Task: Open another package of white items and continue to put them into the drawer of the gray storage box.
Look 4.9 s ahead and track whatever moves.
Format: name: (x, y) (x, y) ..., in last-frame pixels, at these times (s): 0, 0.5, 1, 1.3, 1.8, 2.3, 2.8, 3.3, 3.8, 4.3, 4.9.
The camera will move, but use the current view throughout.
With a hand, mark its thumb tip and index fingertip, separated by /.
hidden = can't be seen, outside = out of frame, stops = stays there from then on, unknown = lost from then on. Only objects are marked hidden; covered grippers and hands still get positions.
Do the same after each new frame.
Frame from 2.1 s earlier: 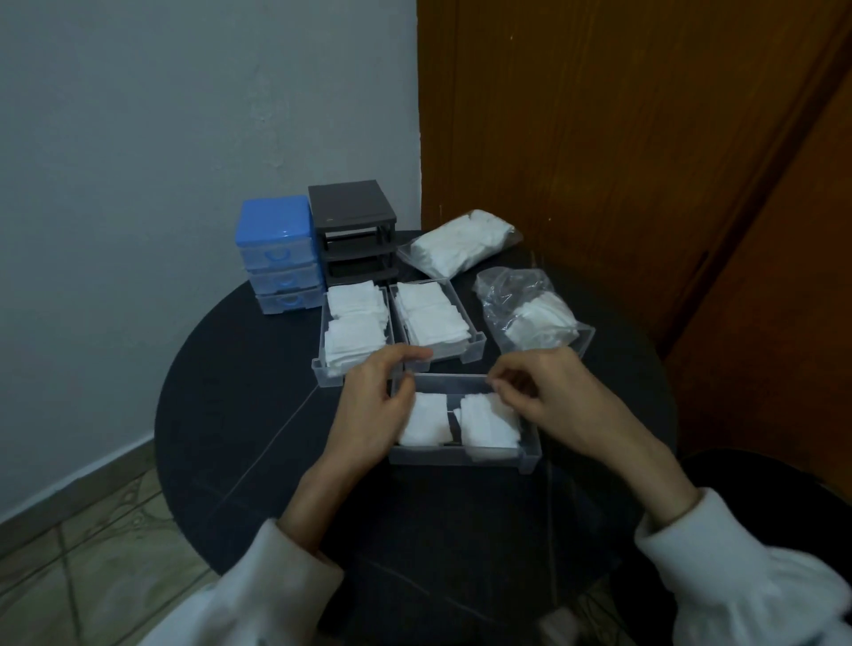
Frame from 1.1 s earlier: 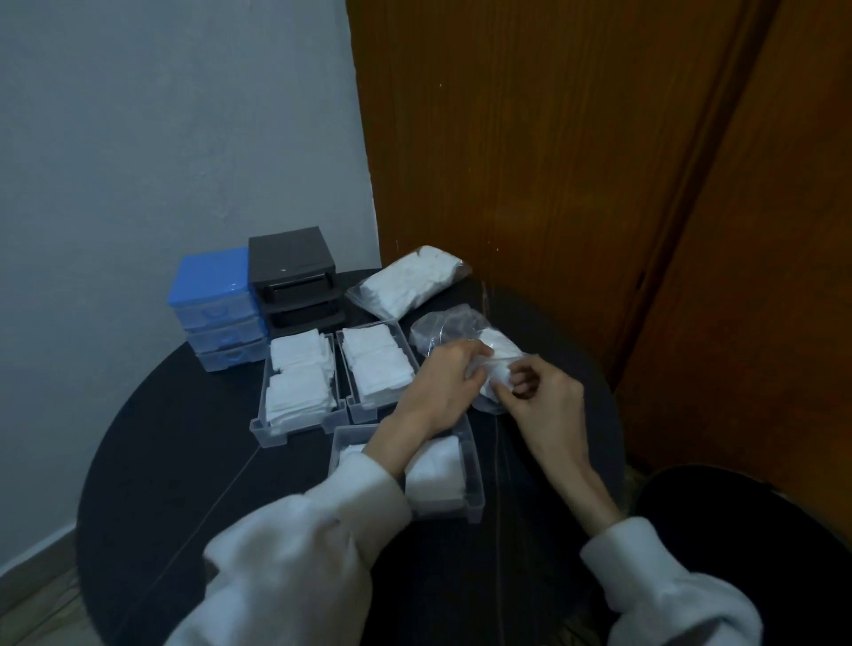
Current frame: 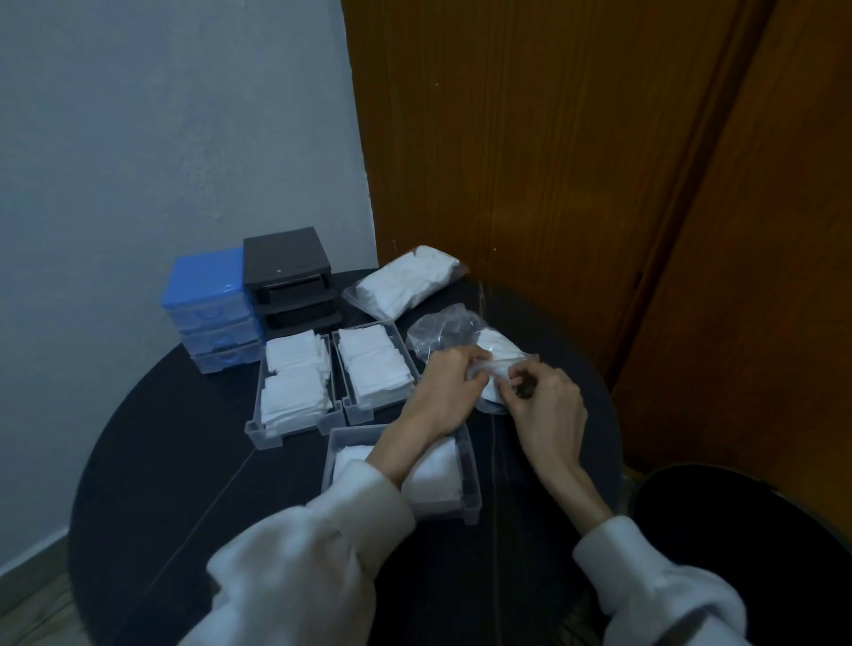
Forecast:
small stack of white pads: hidden (499, 376) (531, 378) (483, 363) (368, 454) (364, 473) (359, 481) (370, 477) stops
left hand: (483, 364)/(490, 345) (478, 359)/(485, 344) (477, 372)/(482, 345) (431, 381)/(447, 352) (332, 434)/(355, 413) (330, 436)/(356, 426) (332, 436)/(353, 421) (329, 432)/(350, 413) (406, 369)/(427, 341) (486, 373)/(489, 329) (482, 347)/(489, 333)
right hand: (500, 379)/(509, 372) (490, 396)/(507, 373) (544, 371)/(534, 363) (495, 355)/(486, 344) (364, 428)/(361, 420) (348, 452)/(340, 443) (341, 487)/(332, 461) (364, 423)/(355, 427) (514, 394)/(502, 381) (505, 396)/(504, 368) (493, 384)/(495, 373)

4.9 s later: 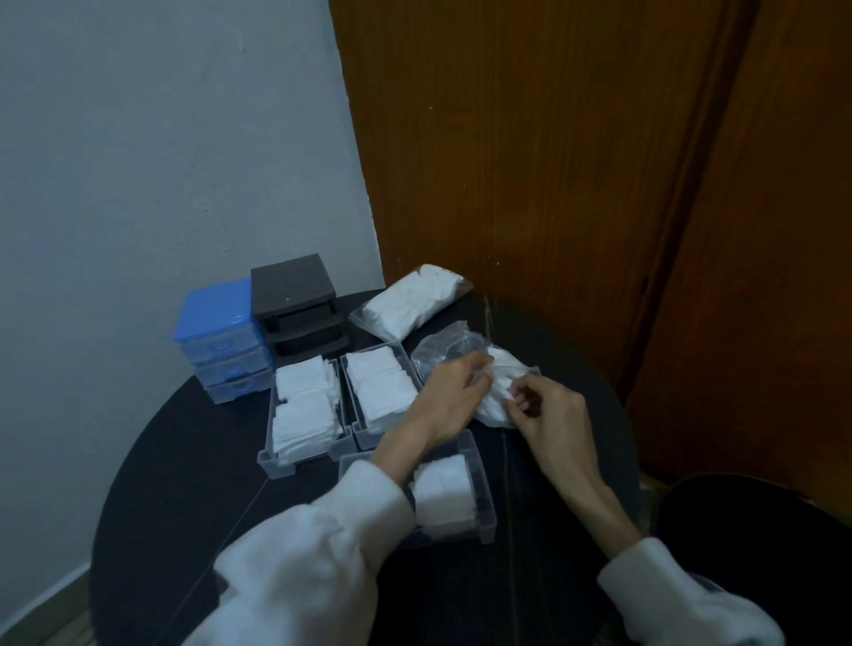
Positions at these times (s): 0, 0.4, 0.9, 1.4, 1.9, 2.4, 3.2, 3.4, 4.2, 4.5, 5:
small stack of white pads: hidden hidden hidden (509, 400) (526, 399) (458, 456) (428, 495) (435, 487) (437, 484) (433, 487) (441, 489)
left hand: (488, 365)/(495, 350) (493, 369)/(498, 356) (491, 388)/(493, 356) (491, 406)/(496, 360) (490, 405)/(494, 356) (393, 441)/(417, 418) (375, 454)/(407, 434) (378, 452)/(409, 433) (381, 451)/(409, 432) (389, 423)/(412, 405) (497, 389)/(512, 364)
right hand: (501, 402)/(502, 390) (500, 423)/(505, 408) (503, 409)/(496, 400) (508, 423)/(511, 399) (541, 381)/(525, 376) (450, 429)/(448, 426) (420, 497)/(404, 462) (426, 537)/(419, 477) (424, 537)/(427, 487) (420, 536)/(403, 459) (480, 459)/(461, 427)

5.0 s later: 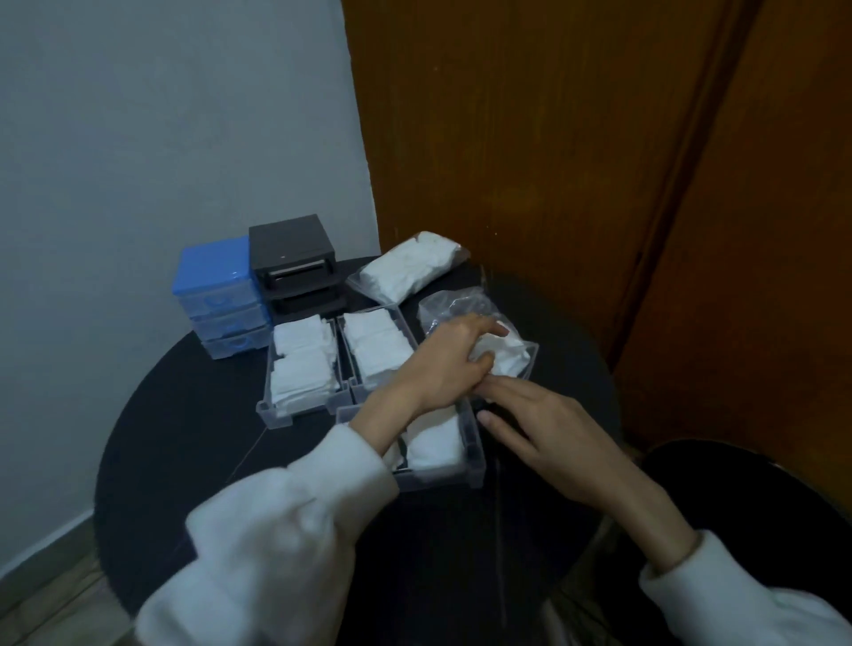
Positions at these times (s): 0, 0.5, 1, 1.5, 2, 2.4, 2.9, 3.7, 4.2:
small stack of white pads: hidden hidden (497, 376) (498, 364) (371, 432) (364, 447) (349, 460) (367, 454) (367, 454)
left hand: (492, 348)/(507, 325) (489, 354)/(503, 328) (487, 347)/(503, 330) (441, 357)/(461, 339) (343, 412)/(365, 389) (344, 414)/(365, 398) (340, 416)/(363, 398) (416, 350)/(442, 336) (504, 354)/(510, 309)
right hand: (474, 410)/(457, 381) (513, 380)/(504, 353) (495, 375)/(490, 365) (506, 353)/(505, 328) (373, 406)/(369, 395) (362, 411)/(342, 397) (341, 488)/(355, 434) (494, 379)/(482, 370) (530, 361)/(536, 339)

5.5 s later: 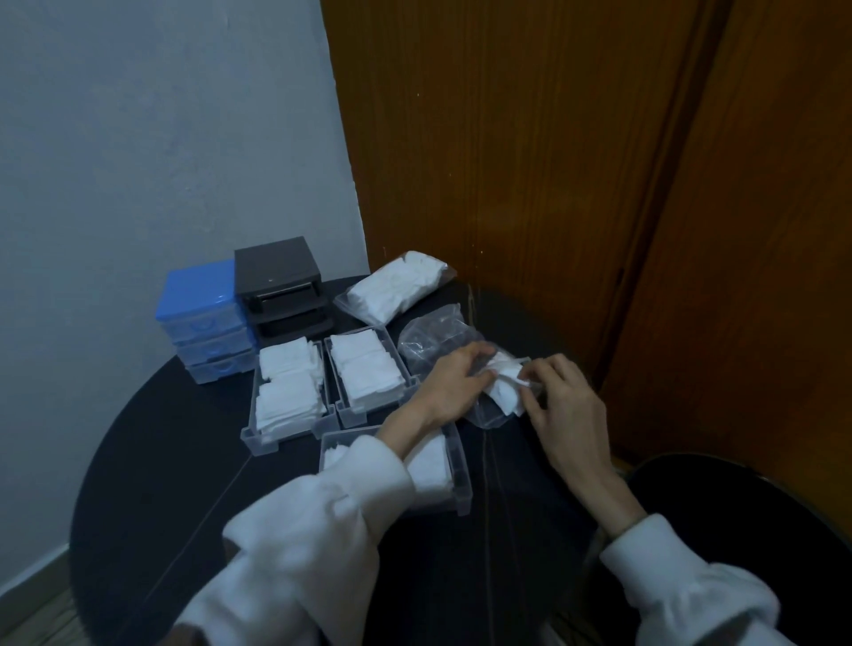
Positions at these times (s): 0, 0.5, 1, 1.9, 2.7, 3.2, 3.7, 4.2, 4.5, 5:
clear zip bag: (453, 349) (451, 349) (448, 349) (449, 365) (449, 365) (454, 354) (456, 350) (455, 351) (433, 374) (433, 374)
small stack of white pads: (507, 381) (518, 387) (524, 378) (420, 457) (411, 464) (421, 465) stops
small stack of white pads: hidden hidden hidden hidden hidden hidden (496, 384) (532, 376) (456, 390) (346, 471)
left hand: (492, 370)/(495, 347) (490, 362)/(495, 343) (480, 372)/(479, 336) (357, 428)/(389, 416) (364, 421)/(393, 408) (493, 400)/(484, 350) (483, 393)/(493, 368) (482, 392)/(479, 348) (393, 389)/(409, 375) (331, 436)/(354, 419)
right hand: (522, 394)/(521, 378) (531, 371)/(531, 364) (525, 361)/(537, 341) (405, 430)/(396, 429) (413, 479)/(386, 435) (511, 389)/(521, 362) (510, 380)/(516, 370) (544, 359)/(537, 354) (467, 370)/(473, 357) (341, 443)/(340, 435)

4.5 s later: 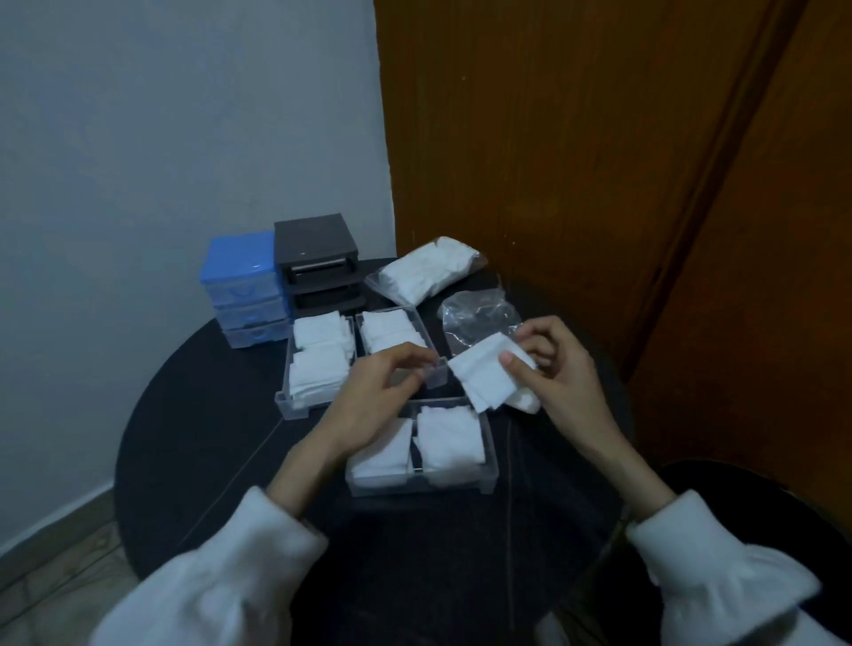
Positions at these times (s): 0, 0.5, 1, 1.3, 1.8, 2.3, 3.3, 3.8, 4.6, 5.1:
small stack of white pads: (490, 370) (378, 439) (366, 442) (372, 443) (377, 446) (377, 446) (377, 446) (377, 446) hidden hidden
white square pad: (524, 398) (524, 398) (524, 398) (524, 398) (524, 398) (504, 390) (404, 394) (393, 390) (449, 425) (442, 434)
white square pad: hidden hidden hidden hidden hidden hidden (395, 398) (385, 395) (386, 427) (381, 438)
left hand: (425, 366)/(441, 354) (360, 407)/(385, 392) (357, 407)/(383, 389) (355, 408)/(383, 391) (358, 406)/(384, 393) (362, 405)/(385, 395) (388, 396)/(386, 392) (395, 393)/(386, 386) (374, 418)/(371, 400) (366, 424)/(383, 386)
right hand: (501, 353)/(508, 341) (372, 412)/(372, 405) (363, 476)/(340, 422) (376, 479)/(348, 422) (471, 388)/(462, 392) (503, 403)/(493, 383) (419, 378)/(418, 359) (385, 390)/(388, 381) (461, 414)/(462, 404) (448, 408)/(445, 391)

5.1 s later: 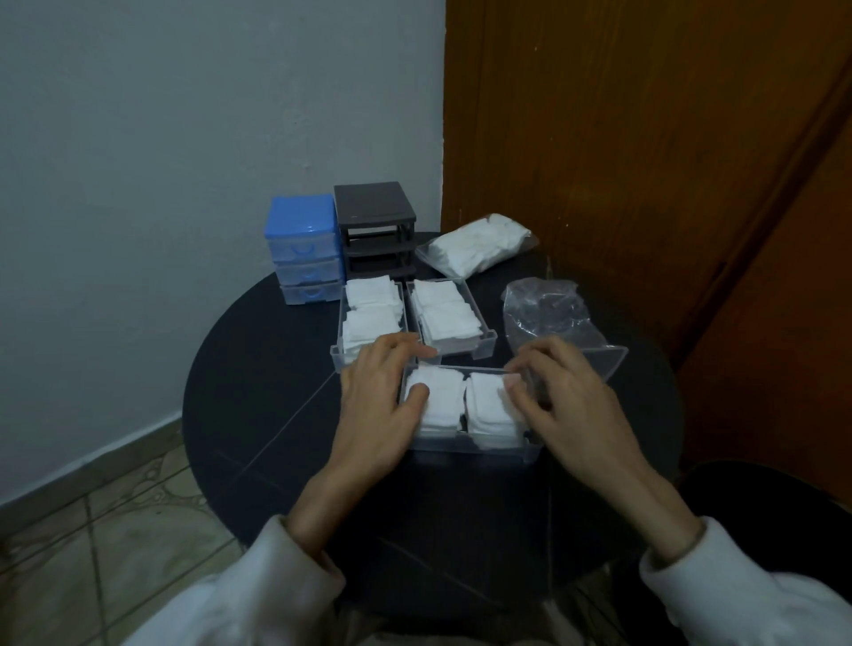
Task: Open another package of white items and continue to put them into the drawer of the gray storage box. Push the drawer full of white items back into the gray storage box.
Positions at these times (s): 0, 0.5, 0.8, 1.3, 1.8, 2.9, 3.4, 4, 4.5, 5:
clear plastic drawer: (470, 412) (470, 412) (470, 412) (444, 411) (412, 279) (417, 246) (407, 239) (401, 234) (406, 237) (398, 232)
white square pad: (494, 400) (483, 404) (483, 402) (471, 404) (431, 287) (430, 265) hidden hidden hidden hidden
white square pad: (437, 396) (447, 400) (443, 401) (415, 394) (391, 268) (404, 243) (396, 235) (391, 237) (395, 237) hidden
left hand: (421, 382)/(438, 348) (448, 397)/(452, 349) (439, 381)/(445, 337) (379, 289)/(394, 267) (342, 202)/(358, 191) (384, 208)/(400, 189) stops
right hand: (503, 374)/(499, 360) (452, 432)/(467, 363) (456, 453)/(439, 362) (441, 440)/(415, 371) (405, 295)/(399, 246) (401, 263)/(406, 227) (391, 256)/(399, 219) (374, 236)/(388, 225) (408, 263)/(397, 222) (397, 249)/(391, 226)

